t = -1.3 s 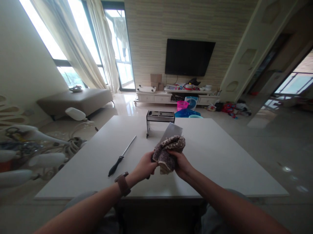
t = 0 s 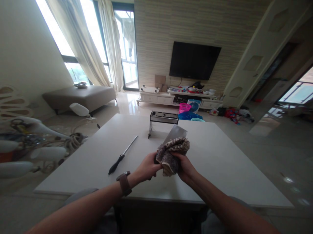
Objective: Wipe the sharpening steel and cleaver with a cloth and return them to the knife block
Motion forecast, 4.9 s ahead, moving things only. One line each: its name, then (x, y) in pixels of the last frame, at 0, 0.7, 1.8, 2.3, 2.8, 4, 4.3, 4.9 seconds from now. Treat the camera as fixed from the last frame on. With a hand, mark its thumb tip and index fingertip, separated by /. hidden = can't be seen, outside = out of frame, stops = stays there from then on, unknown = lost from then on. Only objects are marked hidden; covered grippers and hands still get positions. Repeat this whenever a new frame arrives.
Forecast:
steel cleaver with black handle: (172, 137) (172, 137) (171, 137) (171, 136) (171, 136) (166, 138) (170, 136) (164, 145)
brown patterned cloth: (172, 153) (172, 153) (172, 154) (171, 154) (172, 154) (179, 140) (169, 151) (181, 138)
left hand: (168, 165)/(166, 160) (167, 165)/(166, 161) (167, 166)/(166, 161) (167, 165)/(166, 160) (167, 165)/(166, 161) (160, 154)/(158, 155) (156, 162)/(161, 156) (159, 161)/(157, 159)
right hand: (171, 153)/(170, 150) (171, 153)/(170, 150) (171, 153)/(170, 150) (171, 153)/(170, 150) (171, 153)/(170, 150) (176, 140)/(177, 138) (163, 156)/(163, 150) (177, 139)/(179, 136)

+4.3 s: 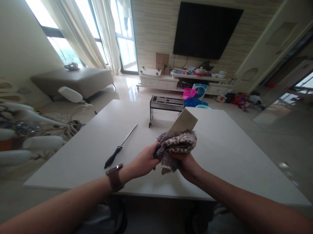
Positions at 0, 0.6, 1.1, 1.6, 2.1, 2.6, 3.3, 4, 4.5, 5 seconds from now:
steel cleaver with black handle: (177, 128) (169, 139) (162, 165) (158, 159) (158, 161) (158, 172) (188, 188) (163, 165) (157, 128) (173, 130)
brown patterned cloth: (175, 148) (191, 130) (182, 148) (179, 140) (179, 140) (177, 160) (173, 171) (183, 160) (184, 141) (179, 144)
left hand: (159, 160)/(165, 152) (163, 159)/(160, 156) (148, 169)/(144, 170) (145, 164)/(140, 165) (142, 168)/(141, 168) (136, 169)/(139, 172) (154, 167)/(156, 167) (139, 160)/(142, 163) (144, 146)/(141, 146) (165, 154)/(163, 151)
right hand: (168, 154)/(168, 145) (186, 131)/(188, 127) (182, 159)/(179, 145) (178, 147)/(178, 138) (177, 148)/(179, 138) (183, 169)/(174, 160) (180, 182)/(172, 169) (189, 165)/(184, 161) (188, 141)/(185, 138) (175, 145)/(177, 140)

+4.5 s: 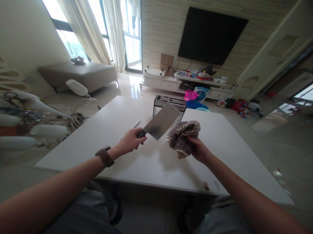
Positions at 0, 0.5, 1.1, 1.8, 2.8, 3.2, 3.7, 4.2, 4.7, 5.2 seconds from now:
steel cleaver with black handle: (159, 124) (174, 126) (179, 124) (170, 137) (166, 138) (166, 143) (170, 143) (170, 142) (169, 141) (163, 148)
brown patterned cloth: (183, 136) (179, 140) (179, 140) (189, 133) (187, 135) (190, 140) (195, 140) (195, 139) (195, 137) (190, 142)
left hand: (147, 138)/(144, 138) (165, 147)/(164, 144) (171, 149)/(171, 143) (161, 151)/(160, 146) (154, 144)/(154, 144) (151, 150)/(149, 150) (153, 149)/(154, 149) (152, 148)/(153, 148) (151, 145)/(153, 144) (140, 144)/(144, 146)
right hand: (187, 137)/(184, 134) (175, 140)/(176, 136) (174, 142)/(176, 139) (185, 134)/(186, 131) (182, 135)/(184, 133) (185, 142)/(188, 138) (189, 144)/(192, 136) (189, 143)/(192, 135) (188, 140)/(191, 134) (187, 150)/(189, 136)

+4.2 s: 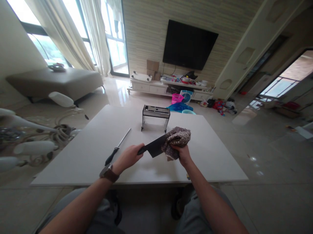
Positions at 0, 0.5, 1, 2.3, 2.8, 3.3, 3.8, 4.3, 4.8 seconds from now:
steel cleaver with black handle: (156, 147) (156, 146) (152, 152) (161, 138) (159, 131) (164, 139) (156, 146) (155, 144) (154, 135)
brown patterned cloth: (176, 142) (176, 141) (171, 145) (189, 133) (170, 141) (187, 132) (176, 142) (177, 136) (153, 150)
left hand: (143, 153)/(143, 153) (142, 151)/(144, 150) (133, 151)/(136, 152) (146, 149)/(145, 150) (151, 148)/(149, 149) (148, 150)/(148, 150) (139, 149)/(141, 150) (135, 143)/(140, 144) (143, 147)/(143, 150)
right hand: (171, 145)/(174, 139) (170, 144)/(173, 138) (169, 151)/(170, 141) (185, 133)/(185, 131) (167, 141)/(169, 136) (183, 132)/(185, 130) (174, 146)/(174, 137) (175, 143)/(177, 134) (160, 153)/(158, 150)

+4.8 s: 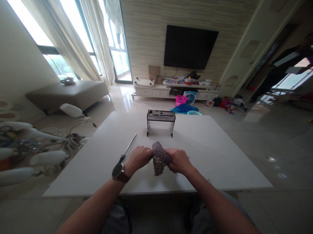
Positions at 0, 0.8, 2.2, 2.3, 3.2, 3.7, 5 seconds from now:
steel cleaver with black handle: (160, 141) (158, 126) (163, 139) (163, 138) (164, 140) (155, 127) (152, 128)
brown patterned cloth: (160, 157) (176, 139) (170, 146) (169, 145) (158, 144) (147, 135) (150, 140)
left hand: (149, 154)/(149, 158) (150, 144)/(149, 145) (165, 150)/(168, 149) (166, 148)/(169, 149) unknown
right hand: (168, 160)/(165, 157) (177, 142)/(175, 138) (168, 144)/(168, 142) (168, 143)/(169, 141) (168, 143)/(170, 144) (160, 149)/(161, 153) (161, 156)/(163, 159)

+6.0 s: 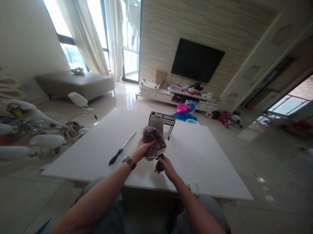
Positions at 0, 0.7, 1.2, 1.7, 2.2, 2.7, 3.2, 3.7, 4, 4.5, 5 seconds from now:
steel cleaver with black handle: (157, 128) (158, 129) (158, 130) (158, 128) (156, 127) (156, 126) (161, 133) (152, 125) (151, 126) (151, 141) (156, 147)
brown patterned cloth: (154, 142) (154, 143) (154, 144) (154, 142) (152, 141) (152, 139) (145, 134) (153, 138) (150, 137) (136, 132) (138, 141)
left hand: (156, 141)/(153, 136) (157, 141)/(153, 136) (157, 141)/(153, 136) (155, 139)/(153, 136) (153, 136)/(152, 134) (152, 135)/(152, 134) (142, 128)/(149, 131) (151, 133)/(156, 133) (150, 133)/(151, 131) (138, 128)/(136, 127) (141, 140)/(140, 137)
right hand: (159, 158)/(158, 159) (157, 158)/(157, 159) (156, 159)/(157, 159) (157, 157)/(157, 159) (158, 152)/(155, 156) (162, 149)/(154, 154) (160, 149)/(161, 152) (158, 153)/(158, 152) (152, 156)/(153, 156) (152, 158)/(154, 159) (163, 161)/(163, 162)

